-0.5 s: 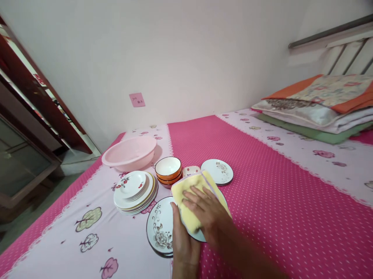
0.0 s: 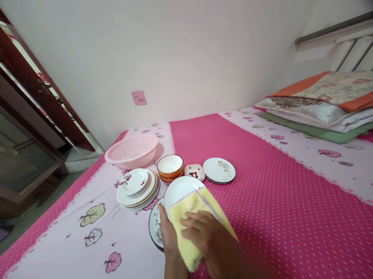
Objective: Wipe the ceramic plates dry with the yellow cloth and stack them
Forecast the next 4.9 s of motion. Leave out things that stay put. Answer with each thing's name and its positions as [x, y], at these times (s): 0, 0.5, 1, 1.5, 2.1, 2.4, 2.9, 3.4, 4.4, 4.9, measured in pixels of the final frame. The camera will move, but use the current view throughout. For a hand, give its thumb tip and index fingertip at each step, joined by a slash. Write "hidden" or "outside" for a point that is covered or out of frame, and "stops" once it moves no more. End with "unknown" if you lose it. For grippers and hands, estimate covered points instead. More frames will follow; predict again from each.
yellow cloth: [197, 224] [218, 194] [192, 217] [234, 207] [227, 190] [191, 222] [222, 195] [203, 205] [219, 193] [201, 214]
dark-rimmed white plate with brown flowers: [185, 201] [191, 204] [179, 203] [197, 194] [196, 200] [200, 203] [206, 208] [183, 199] [213, 210] [188, 200]
left hand: [165, 200]/[181, 192] [169, 200]/[181, 188] [160, 200]/[177, 190] [186, 203]/[178, 186] [200, 209]/[189, 189] unknown
right hand: [195, 243]/[180, 234] [208, 207]/[196, 198] [196, 230]/[181, 214] [220, 188]/[213, 175] [221, 194]/[218, 179] [194, 251]/[178, 219] [220, 194]/[213, 174] [201, 222]/[196, 198] [218, 196]/[211, 176] [195, 234]/[183, 213]

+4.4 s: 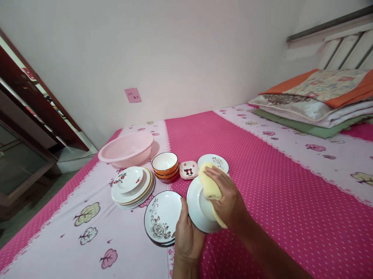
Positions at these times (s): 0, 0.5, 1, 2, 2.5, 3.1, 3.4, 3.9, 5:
yellow cloth: [211, 188] [193, 209] [206, 191] [221, 204] [190, 226] [220, 186] [223, 212] [222, 234] [220, 228]
dark-rimmed white plate with brown flowers: [206, 205] [182, 196] [208, 210] [194, 182] [183, 198] [194, 200] [174, 198] [172, 199] [220, 168]
left hand: [185, 196]/[200, 188] [161, 199]/[179, 192] [196, 201]/[216, 202] [174, 192]/[177, 187] [161, 195]/[182, 184] [169, 197]/[181, 185] [150, 200]/[155, 187] [146, 200]/[152, 187] [163, 197]/[170, 189]
right hand: [211, 191]/[204, 171] [189, 227]/[177, 208] [201, 206]/[190, 183] [209, 197]/[212, 182] [192, 246]/[177, 232] [222, 191]/[209, 177] [218, 191]/[214, 193] [214, 214]/[212, 213] [227, 171]/[229, 174]

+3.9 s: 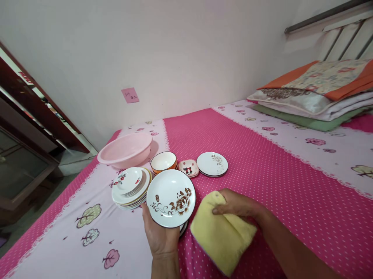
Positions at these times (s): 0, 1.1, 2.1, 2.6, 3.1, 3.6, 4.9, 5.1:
yellow cloth: [221, 231] [220, 225] [220, 225] [220, 225] [220, 225] [221, 228] [195, 191] [186, 212]
dark-rimmed white plate with brown flowers: [171, 198] [219, 166] [214, 163] stops
dark-rimmed white plate with brown flowers: [159, 217] [159, 217] [159, 217] [159, 217] [162, 218] [160, 219] [169, 211] [168, 210]
left hand: [145, 200]/[151, 187] [163, 197]/[169, 189] [141, 204]/[145, 197] [132, 206]/[136, 201] [150, 208]/[144, 211] [148, 212]/[146, 218] [155, 199]/[165, 189] [158, 199]/[174, 194]
right hand: [213, 212]/[212, 211] [226, 169]/[228, 171] [225, 175]/[227, 166] [222, 176]/[224, 166] [228, 172]/[229, 169] [212, 187]/[217, 192] [197, 201]/[194, 184] [187, 245]/[168, 222]

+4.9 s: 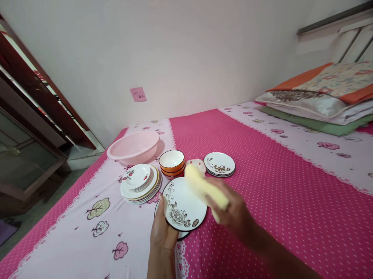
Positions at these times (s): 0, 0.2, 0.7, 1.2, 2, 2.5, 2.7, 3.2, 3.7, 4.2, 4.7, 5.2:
yellow cloth: [205, 188] [194, 209] [205, 196] [192, 210] [195, 200] [187, 208] [196, 195] [190, 210] [191, 201] [193, 213] [235, 173] [223, 210]
dark-rimmed white plate with brown flowers: [184, 204] [183, 204] [202, 215] [181, 200] [179, 201] [200, 204] [201, 207] [175, 200] [201, 208] [178, 200] [193, 209] [211, 231]
left hand: [164, 195]/[173, 186] [167, 196]/[182, 191] [182, 197]/[191, 190] [164, 199]/[181, 189] [162, 200]/[169, 187] [173, 199]/[187, 189] [181, 198]/[189, 188] [157, 201]/[166, 187] [174, 198]/[187, 189] [160, 198]/[171, 187] [185, 202]/[182, 193] [207, 215]/[212, 211]
right hand: [208, 198]/[204, 181] [196, 241]/[178, 217] [204, 219]/[184, 196] [201, 237]/[182, 218] [202, 222]/[187, 202] [191, 230]/[179, 206] [201, 213]/[188, 192] [197, 233]/[182, 212] [196, 223]/[181, 198] [202, 232]/[187, 219] [234, 176]/[229, 163] [221, 204]/[206, 195]

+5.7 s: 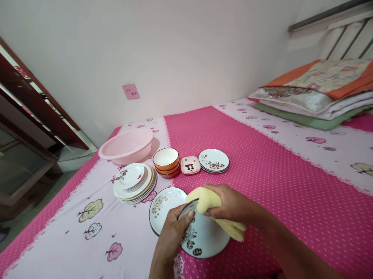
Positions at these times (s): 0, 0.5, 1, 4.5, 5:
yellow cloth: [214, 208] [198, 211] [212, 210] [203, 190] [213, 201]
dark-rimmed white plate with brown flowers: [203, 229] [177, 199] [191, 220] [214, 158] [214, 158]
left hand: [195, 208]/[200, 206] [166, 199]/[162, 198] [176, 198]/[177, 193] [231, 201]/[229, 202] [154, 215]/[147, 221]
right hand: [207, 214]/[201, 204] [194, 192]/[190, 193] [198, 198]/[195, 194] [207, 188]/[205, 189] [214, 193]/[217, 186]

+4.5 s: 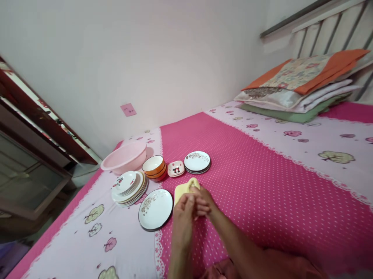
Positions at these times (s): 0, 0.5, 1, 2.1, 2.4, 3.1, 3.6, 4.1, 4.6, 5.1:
yellow cloth: [186, 191] [195, 199] [196, 200] [201, 189] [203, 176] [173, 200] [185, 194] [175, 193] [184, 202] [192, 194]
dark-rimmed white plate with pale flowers: [156, 208] [158, 209] [157, 211] [161, 196] [174, 195] [186, 198] [174, 197] [192, 201] [170, 195] [185, 202]
left hand: [193, 194]/[197, 197] [145, 215]/[139, 220] [139, 215]/[136, 218] [140, 199]/[145, 189] [152, 194]/[161, 185] [159, 192]/[176, 186] [155, 195]/[165, 185] [161, 194]/[172, 187] [151, 197]/[162, 186] [170, 192]/[177, 188]
right hand: [188, 188]/[188, 190] [195, 192]/[199, 186] [195, 193]/[198, 188] [206, 182]/[206, 179] [202, 179]/[209, 172] [169, 227]/[160, 204] [184, 211]/[177, 200] [175, 214]/[163, 196] [180, 220]/[172, 207] [190, 183]/[189, 184]

